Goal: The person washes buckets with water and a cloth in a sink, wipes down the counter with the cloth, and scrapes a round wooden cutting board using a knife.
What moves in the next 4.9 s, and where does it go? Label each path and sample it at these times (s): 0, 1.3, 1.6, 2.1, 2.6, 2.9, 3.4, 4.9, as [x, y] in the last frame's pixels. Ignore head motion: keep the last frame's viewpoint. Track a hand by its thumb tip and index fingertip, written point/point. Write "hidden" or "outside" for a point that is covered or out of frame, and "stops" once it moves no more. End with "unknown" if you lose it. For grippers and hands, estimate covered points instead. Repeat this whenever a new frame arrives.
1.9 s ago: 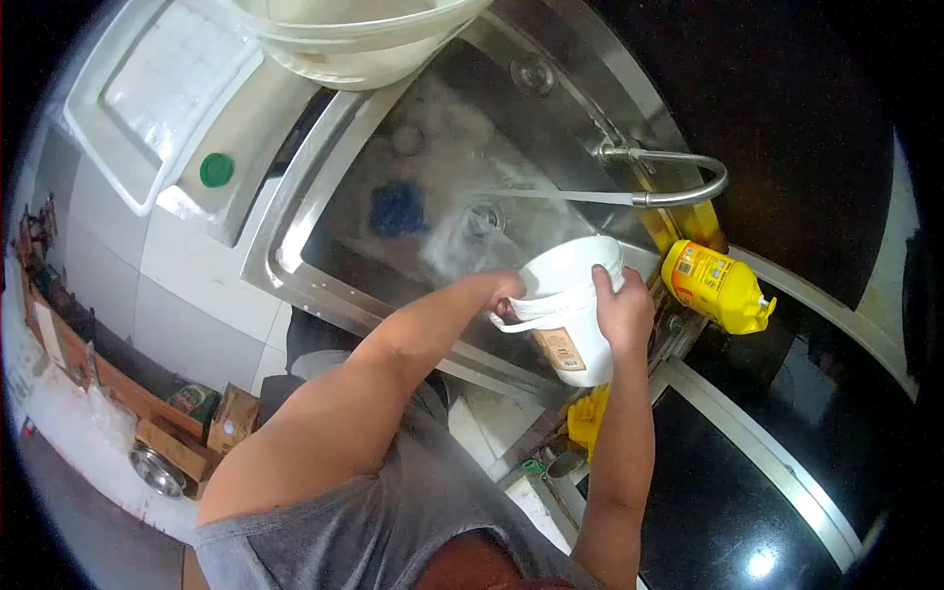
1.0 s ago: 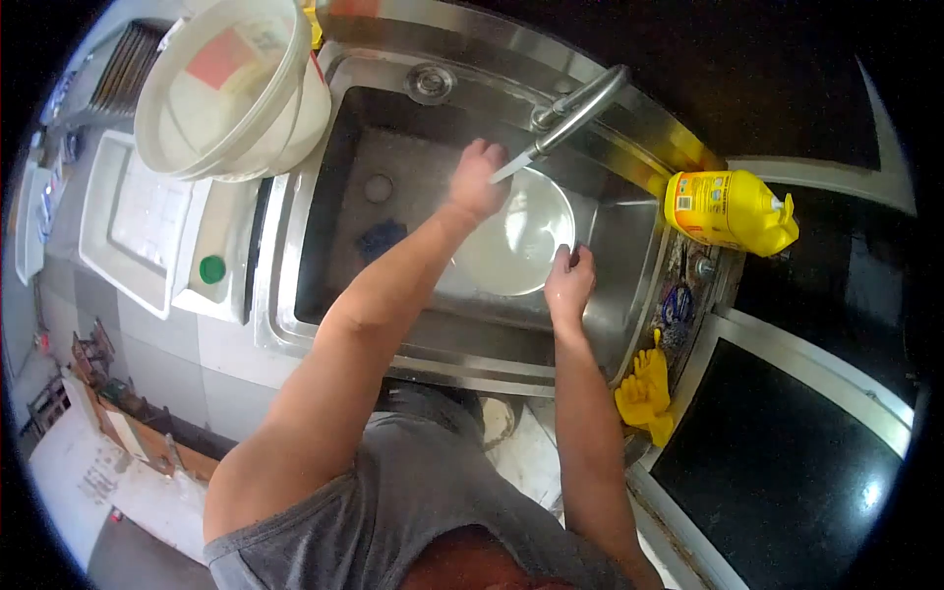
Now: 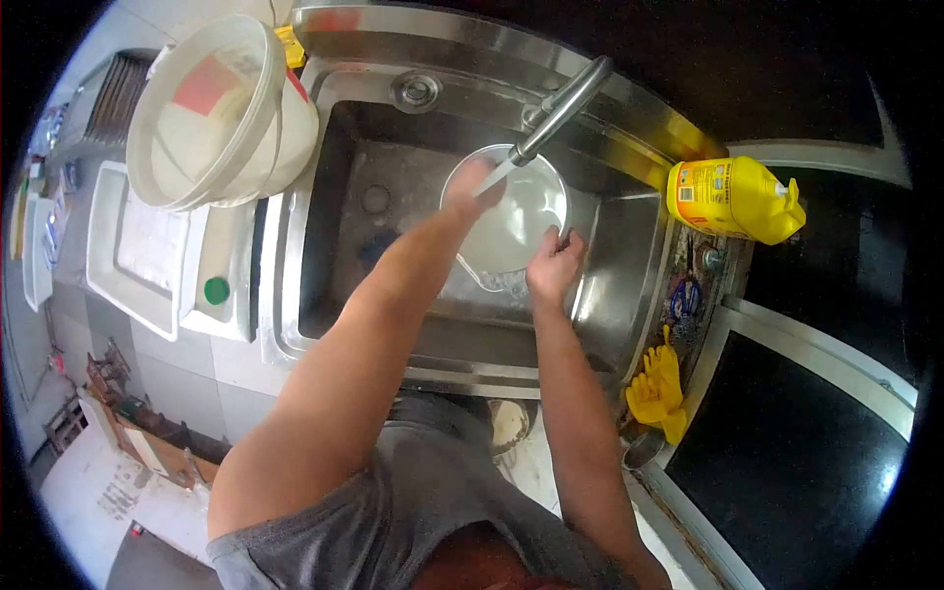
white plastic bucket with handle: [506, 218] [509, 270] [484, 247] [499, 258] [501, 246] [458, 256] [430, 225] [626, 288]
translucent bucket with red label: [221, 115] [221, 115] [221, 115] [221, 115] [221, 115] [221, 115] [221, 115] [267, 155]
left hand: [503, 179]/[497, 183] [443, 263]/[446, 259] [430, 270]/[434, 262] [478, 312]/[474, 310] [457, 283]/[457, 266] [446, 310]/[433, 303] [380, 260]/[374, 264] [187, 234]/[203, 224]
right hand: [552, 230]/[570, 232] [531, 210]/[527, 211] [539, 206]/[550, 193] [558, 251]/[559, 233] [555, 210]/[566, 202] [516, 238]/[516, 228] [485, 195]/[478, 187] [681, 307]/[693, 286]

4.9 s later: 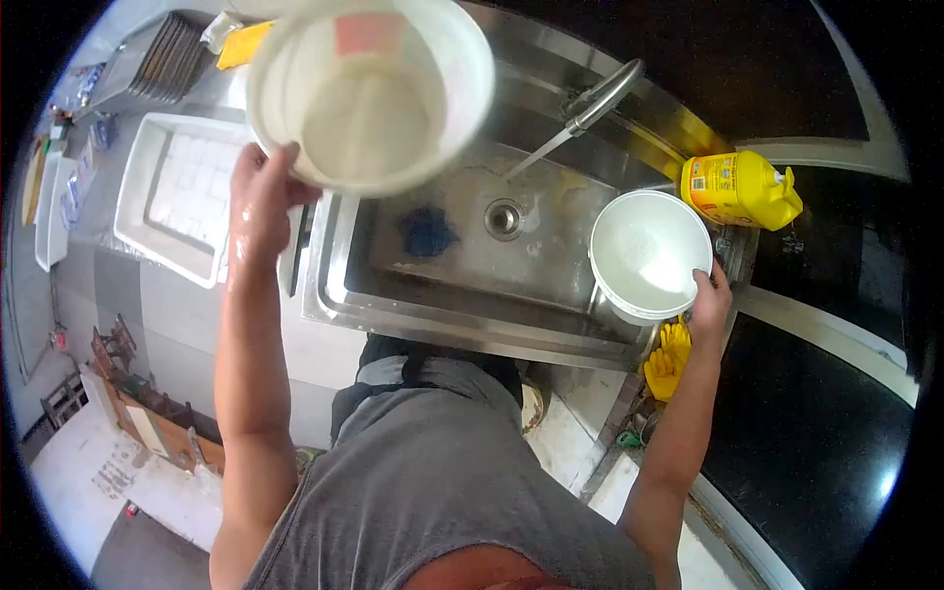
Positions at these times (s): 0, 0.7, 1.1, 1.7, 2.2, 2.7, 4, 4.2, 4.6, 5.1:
white plastic bucket with handle: [651, 255] [648, 266] [658, 239] [665, 228] [666, 218] [691, 228] [639, 269] [644, 269] [628, 236] [589, 201]
translucent bucket with red label: [372, 94] [540, 202] [523, 195] stops
left hand: [293, 142]/[298, 145] [505, 216]/[492, 215] [573, 280]/[569, 290] [585, 157]/[593, 172] [584, 161]/[588, 164] [549, 240]/[545, 234] [605, 293]/[604, 283] [608, 302]/[604, 300] [545, 244]/[546, 245] [515, 192]/[516, 198]
right hand: [698, 270]/[707, 256] [688, 273]/[705, 254] [663, 240]/[684, 213] [648, 233]/[659, 200] [642, 255]/[647, 210] [645, 285]/[647, 243] [665, 339]/[659, 327] [689, 329]/[673, 315] [698, 249]/[682, 247] [660, 175]/[645, 188]

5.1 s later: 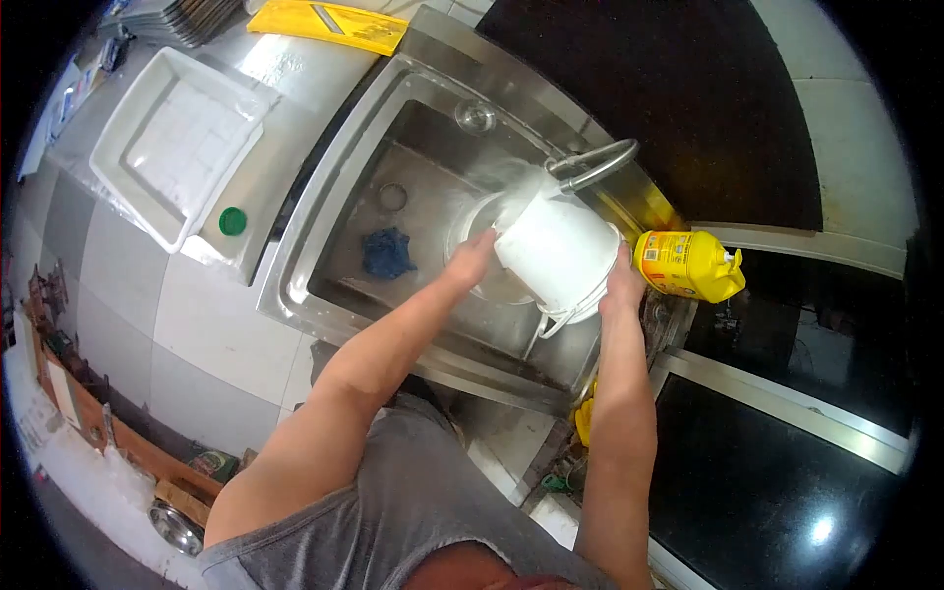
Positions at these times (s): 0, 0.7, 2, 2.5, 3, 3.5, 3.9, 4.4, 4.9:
white plastic bucket with handle: [558, 254] [567, 257] [557, 258] [550, 259] [554, 279] [599, 294] [605, 314] [620, 359] [574, 320]
translucent bucket with red label: [484, 248] [484, 248] [484, 248] [484, 248] [484, 248] [503, 246] stops
white rectangular plastic tray: [180, 147] [180, 147] [180, 147] [180, 147] [180, 147] [180, 147] [180, 147] [180, 147] [133, 147]
left hand: [494, 232]/[490, 238] [517, 238]/[517, 217] [507, 229]/[493, 212] [522, 226]/[494, 199] [511, 230]/[496, 223] [493, 255]/[481, 234] [471, 278]/[461, 264] [285, 183]/[300, 187] [132, 221]/[151, 217]
right hand: [625, 241]/[608, 251] [627, 292]/[608, 285] [618, 289]/[598, 281] [605, 294]/[584, 288] [587, 306]/[585, 303] [661, 341]/[646, 331] [666, 347]/[654, 340] [681, 371]/[678, 387] [683, 413]/[704, 450]

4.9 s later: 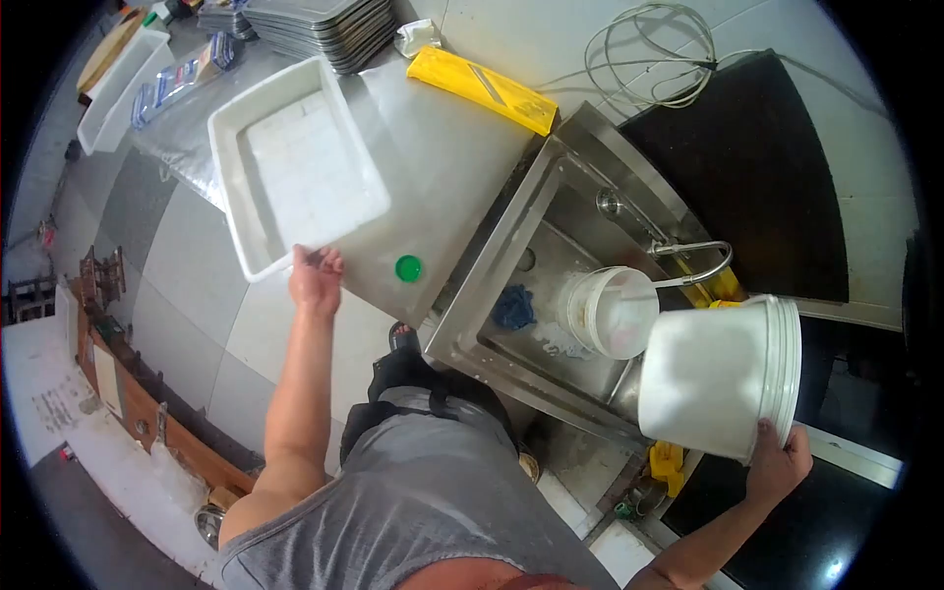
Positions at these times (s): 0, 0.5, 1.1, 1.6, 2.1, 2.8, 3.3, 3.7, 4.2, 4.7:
white plastic bucket with handle: [718, 379] [539, 186] [390, 138] stops
white rectangular plastic tray: [298, 167] [264, 159] [287, 191] stops
blue cloth: [513, 307] [513, 307] [513, 307] [513, 307] [513, 307] [528, 310] [671, 331] [611, 299] [596, 308] [597, 305]
left hand: [297, 246]/[319, 246] [249, 245]/[257, 245] [318, 275]/[313, 275] [570, 319]/[559, 320] [585, 337]/[574, 332] [531, 300]/[527, 294] [671, 323]/[671, 320] [620, 322]/[617, 315] [596, 309]/[593, 305] [598, 309]/[594, 307]
right hand: [765, 421]/[774, 438] [527, 210]/[571, 211] [411, 234]/[417, 197] [694, 299]/[687, 299] [710, 250]/[698, 236] [649, 363]/[644, 362] [659, 356]/[652, 341] [667, 378]/[660, 376] [659, 394]/[656, 389] [652, 393]/[651, 388]

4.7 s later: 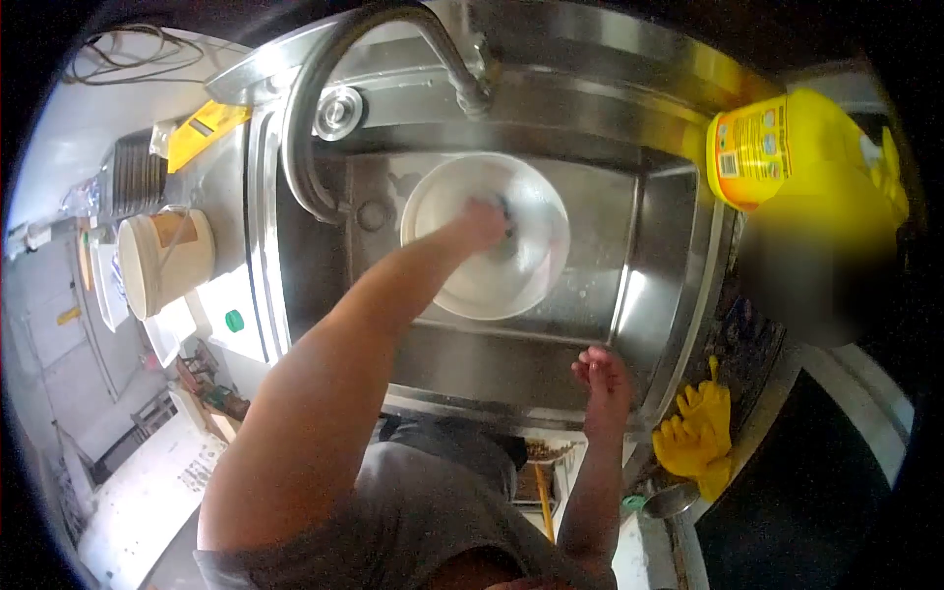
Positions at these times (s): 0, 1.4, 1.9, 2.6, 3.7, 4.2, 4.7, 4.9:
blue cloth: [501, 217] [485, 250] [511, 268] [507, 261] [501, 289] [486, 251] [507, 238] [501, 236]
left hand: [502, 225]/[500, 222] [487, 215]/[492, 227] [493, 250]/[508, 255] [486, 239]/[504, 251] [473, 257]/[500, 269] [490, 266]/[511, 253] [505, 253]/[512, 252] [491, 252]/[502, 253]
right hand: [595, 365]/[593, 354] [577, 343]/[575, 326] [481, 299]/[482, 276] [557, 261]/[537, 247] [500, 279]/[505, 226] [531, 247]/[538, 199] [544, 264]/[533, 215] [544, 281]/[529, 208]

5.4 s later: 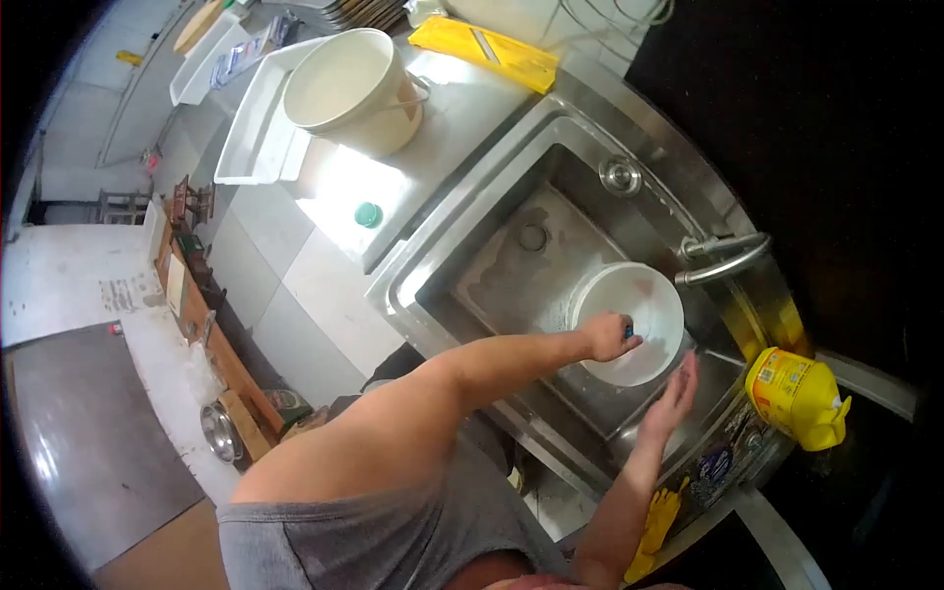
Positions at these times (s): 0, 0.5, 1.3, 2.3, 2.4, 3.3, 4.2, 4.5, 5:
white plastic bucket with handle: [354, 91] [354, 91] [353, 81] [589, 165] [573, 176] [555, 187] [550, 179] [554, 185] [583, 236]
blue cloth: [628, 330] hidden hidden [430, 226] [374, 179] [304, 173] [327, 99] [422, 98] [440, 77]
left hand: [637, 341]/[621, 335] [594, 338]/[602, 322] [555, 347]/[573, 326] [406, 207]/[413, 200] [351, 169]/[352, 154] [305, 137]/[299, 119] [347, 116]/[327, 106] [411, 134]/[418, 117] [429, 100]/[435, 82]
right hand: [673, 370]/[692, 354] [420, 112]/[440, 108] [366, 64]/[377, 77] [750, 247]/[722, 228] [719, 254]/[700, 241] [661, 231]/[649, 227] [635, 208]/[645, 214] [637, 221]/[642, 231] [662, 299]/[669, 313]

